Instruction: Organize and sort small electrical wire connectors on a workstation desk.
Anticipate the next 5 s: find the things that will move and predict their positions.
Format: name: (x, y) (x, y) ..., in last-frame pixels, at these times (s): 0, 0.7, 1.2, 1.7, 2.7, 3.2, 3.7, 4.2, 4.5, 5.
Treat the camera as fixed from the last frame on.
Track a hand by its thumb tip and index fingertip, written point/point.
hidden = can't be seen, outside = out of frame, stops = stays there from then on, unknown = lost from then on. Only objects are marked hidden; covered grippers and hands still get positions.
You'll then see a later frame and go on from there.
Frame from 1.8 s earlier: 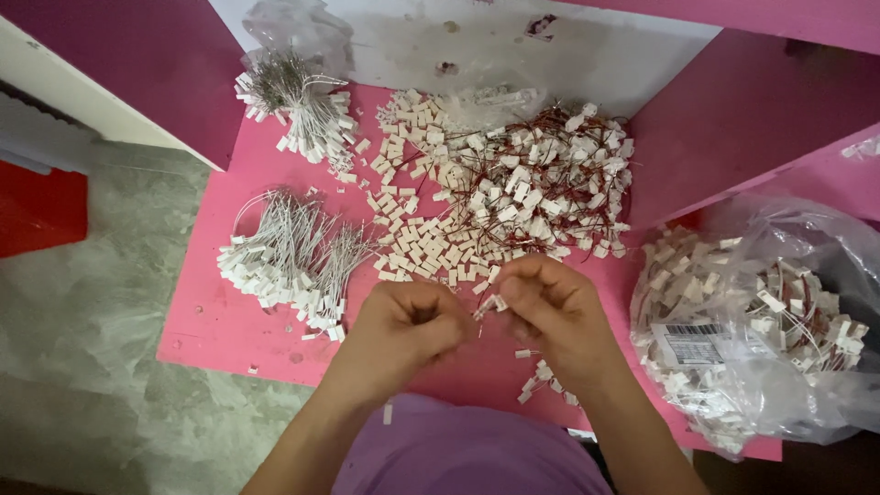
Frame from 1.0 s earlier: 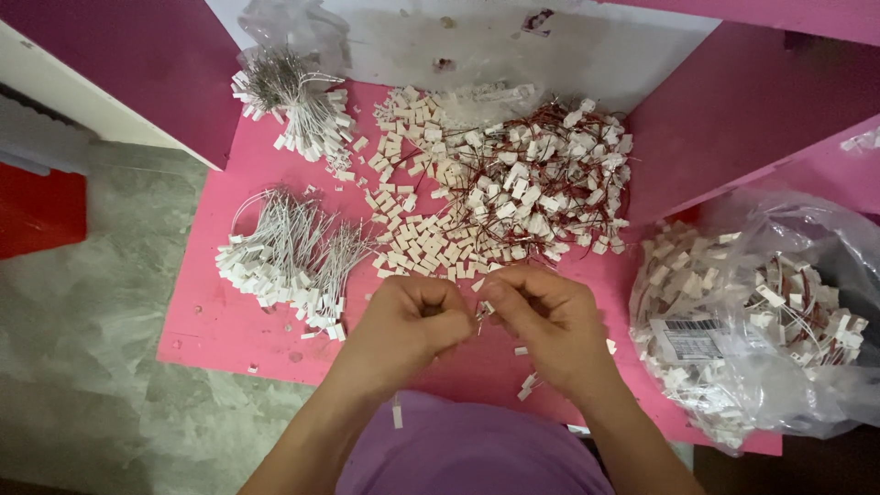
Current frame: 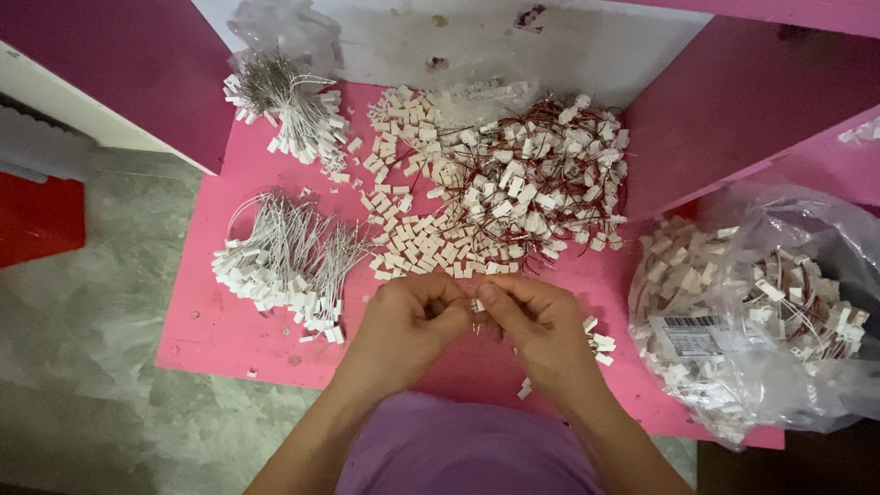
white connector assembly with red and white wires: (477, 305) (524, 323) (508, 326) (487, 318) (494, 287) (497, 300) (498, 296) (503, 302) (569, 335) hidden
left hand: (460, 310)/(460, 319) (449, 310)/(450, 302) (478, 303)/(472, 293) (510, 301)/(508, 289) (498, 296)/(503, 275) (493, 286)/(496, 270) (493, 308)/(494, 285) (499, 311)/(506, 290) (471, 315)/(484, 308) (505, 285)/(508, 279)
right hand: (487, 292)/(469, 289) (546, 284)/(536, 299) (527, 292)/(518, 306) (521, 287)/(512, 300) (528, 273)/(524, 279) (515, 286)/(501, 291) (523, 280)/(519, 285) (518, 284)/(514, 292) (585, 322)/(582, 322) (514, 296)/(509, 287)

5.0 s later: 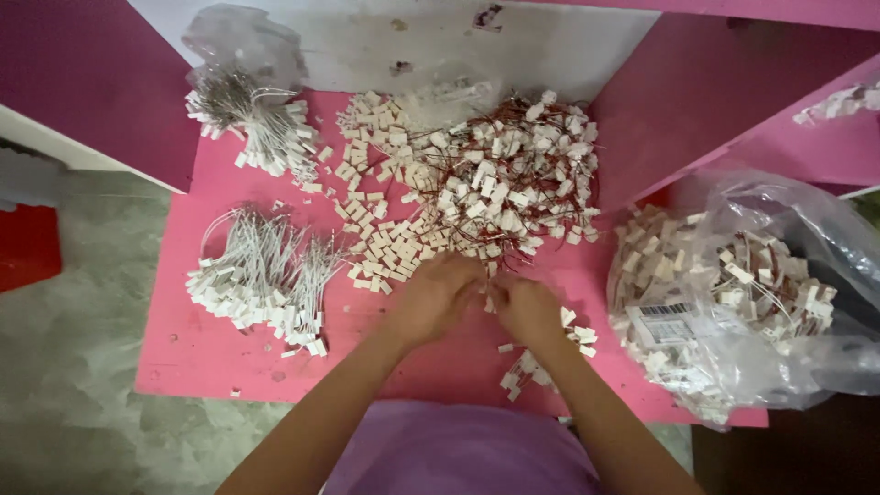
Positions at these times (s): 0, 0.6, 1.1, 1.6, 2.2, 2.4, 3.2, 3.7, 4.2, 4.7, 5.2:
red wire with white plug: hidden (428, 311) (451, 286) (446, 282) (448, 281) (448, 280) (449, 281) (460, 302) (451, 301) (445, 314) (444, 314)
small white connector housing: hidden (472, 283) (477, 270) (469, 267) (473, 266) (475, 265) (471, 268) (479, 300) (478, 293) (480, 283) (475, 281)
left hand: (479, 285)/(481, 279) (447, 285)/(454, 279) (451, 290)/(450, 290) (446, 286)/(445, 284) (446, 284)/(450, 281) (449, 287)/(451, 280) (449, 279)/(448, 279) (452, 294)/(464, 299) (440, 286)/(450, 281) (445, 285)/(449, 292) (450, 284)/(444, 288)
right hand: (493, 295)/(488, 286) (478, 289)/(479, 270) (487, 267)/(479, 260) (478, 272)/(468, 250) (482, 272)/(474, 253) (479, 269)/(474, 251) (475, 277)/(471, 257) (474, 269)/(464, 258) (486, 272)/(470, 272) (500, 277)/(479, 266) (491, 274)/(481, 263)

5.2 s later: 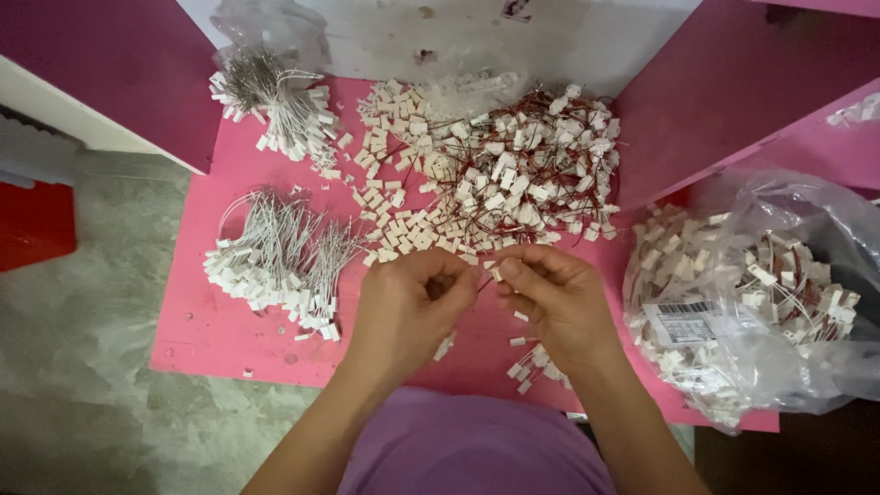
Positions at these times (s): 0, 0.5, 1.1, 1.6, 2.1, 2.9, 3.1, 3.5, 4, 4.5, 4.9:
red wire with white plug: (465, 305) (471, 289) (479, 301) (467, 332) (488, 342) (459, 293) (461, 295) (454, 308) (459, 347) (448, 372) (459, 350)
small white connector housing: (496, 274) (489, 274) (512, 274) (488, 298) (488, 299) (485, 278) (487, 279) (473, 295) (477, 308) (440, 331) (465, 318)
left hand: (474, 276)/(467, 279) (470, 276)/(475, 277) (419, 279)/(420, 277) (426, 295)/(421, 295) (472, 287)/(479, 267) (473, 293)/(476, 268) (476, 295)/(479, 270) (469, 309)/(469, 291) (337, 322)/(321, 331) (380, 310)/(389, 302) (338, 323)/(316, 314)
right hand: (513, 267)/(503, 256) (506, 266)/(493, 257) (521, 262)/(510, 263) (492, 280)/(487, 291) (489, 279)/(476, 290) (503, 267)/(500, 268) (501, 269)/(497, 268) (483, 284)/(479, 286) (480, 289)/(474, 296) (427, 315)/(426, 323) (459, 306)/(462, 305)

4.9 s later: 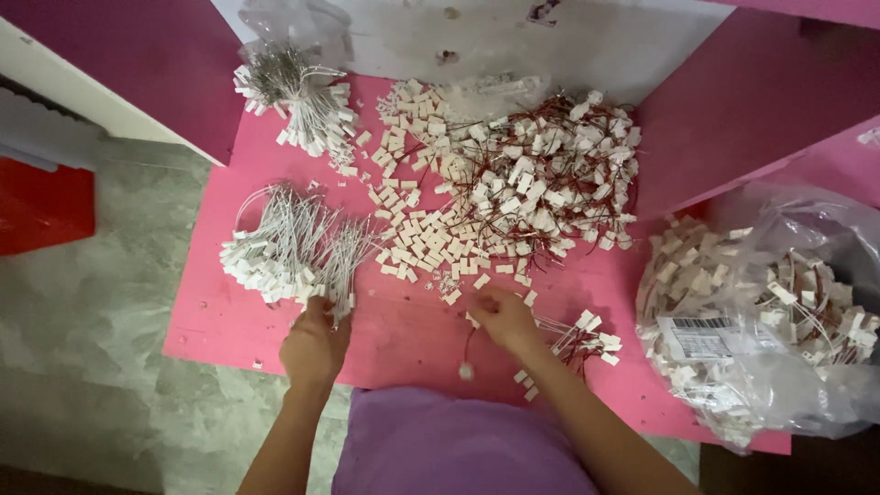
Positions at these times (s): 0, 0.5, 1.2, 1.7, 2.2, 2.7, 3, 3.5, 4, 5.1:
red wire with white plug: (466, 351) (416, 377) (414, 378) (439, 365) (442, 380) (469, 314) (466, 319) (458, 323) (455, 327) (459, 315)
small white connector housing: (473, 319) (426, 335) (418, 344) (447, 329) (445, 352) (494, 287) (493, 293) (488, 295) (486, 293) (477, 296)
white two-wire lead with plug: (337, 293) (386, 306) (389, 321) (422, 301) (415, 294) (459, 287) (464, 291) (460, 293) (462, 293) (462, 303)
left hand: (346, 319)/(325, 309) (379, 302)/(383, 304) (380, 296)/(400, 294) (409, 297)/(420, 306) (412, 239)/(423, 236) (454, 280)/(466, 290) (458, 293)/(472, 299) (459, 293)/(465, 312) (460, 295)/(464, 307) (459, 307)/(448, 328)
right hand: (467, 307)/(471, 306) (412, 321)/(409, 315) (409, 326)/(407, 331) (437, 314)/(430, 314) (429, 340)/(425, 331) (492, 264)/(484, 257) (492, 271)/(484, 270) (488, 275)/(479, 273) (489, 277)/(478, 279) (485, 277)/(472, 284)

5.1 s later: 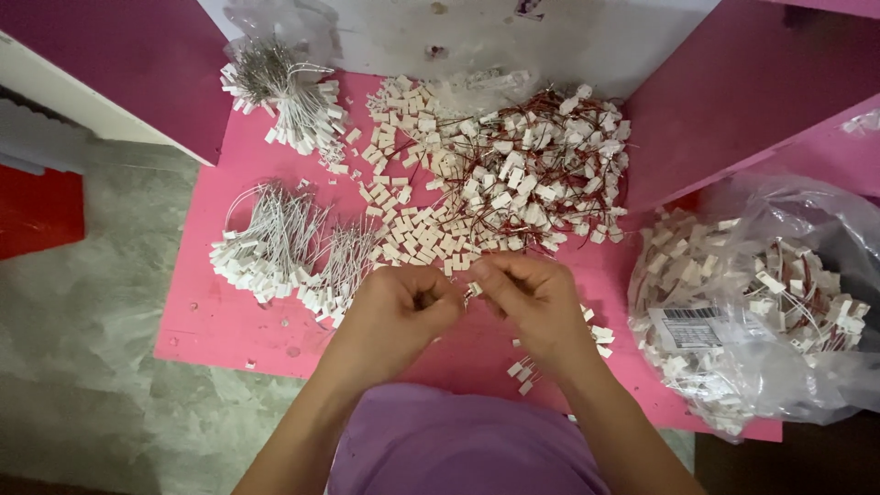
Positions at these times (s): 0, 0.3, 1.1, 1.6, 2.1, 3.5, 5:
red wire with white plug: (457, 308) (442, 315) (474, 286) (491, 271) (485, 297) (450, 319) (458, 288)
small white connector housing: (474, 289) (469, 289) (494, 265) (508, 252) (500, 277) (475, 292) (475, 281)
white two-wire lead with plug: (459, 296) (456, 292) (465, 270) (470, 259) (466, 292) (442, 304) (456, 282)
left hand: (456, 300)/(445, 321) (450, 297)/(446, 314) (460, 285)/(450, 292) (425, 281)/(425, 282) (439, 293)/(430, 287) (469, 286)/(473, 269) (461, 272)/(464, 264)
right hand: (482, 270)/(469, 277) (480, 271)/(468, 281) (471, 268)/(460, 268) (515, 239)/(507, 254) (499, 258)/(495, 272) (477, 279)/(475, 294) (479, 272)/(466, 271)

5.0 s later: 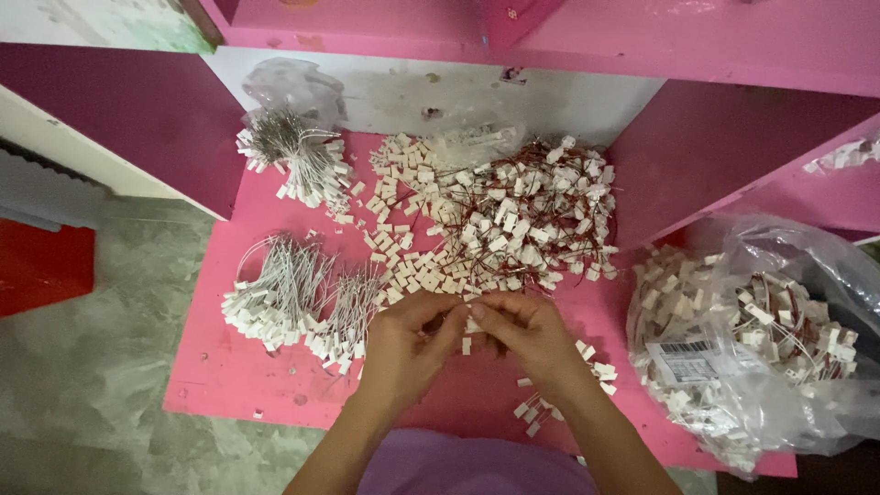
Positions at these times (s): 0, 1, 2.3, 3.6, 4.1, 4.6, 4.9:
red wire with white plug: (458, 331) (447, 359) (446, 308) (564, 374) stops
small white connector housing: (473, 325) (481, 336) (482, 295) hidden hidden hidden hidden
white two-wire lead with plug: (455, 326) (462, 340) (449, 304) (539, 361) stops
left hand: (459, 316)/(462, 308) (472, 325)/(468, 315) (477, 309)/(478, 288) (466, 330)/(470, 322) (475, 333)/(479, 324) (461, 322)/(466, 314) (391, 339)/(387, 335)
right hand: (477, 315)/(465, 314) (483, 316)/(472, 333) (491, 283)/(485, 290) (778, 320)/(757, 284) unknown

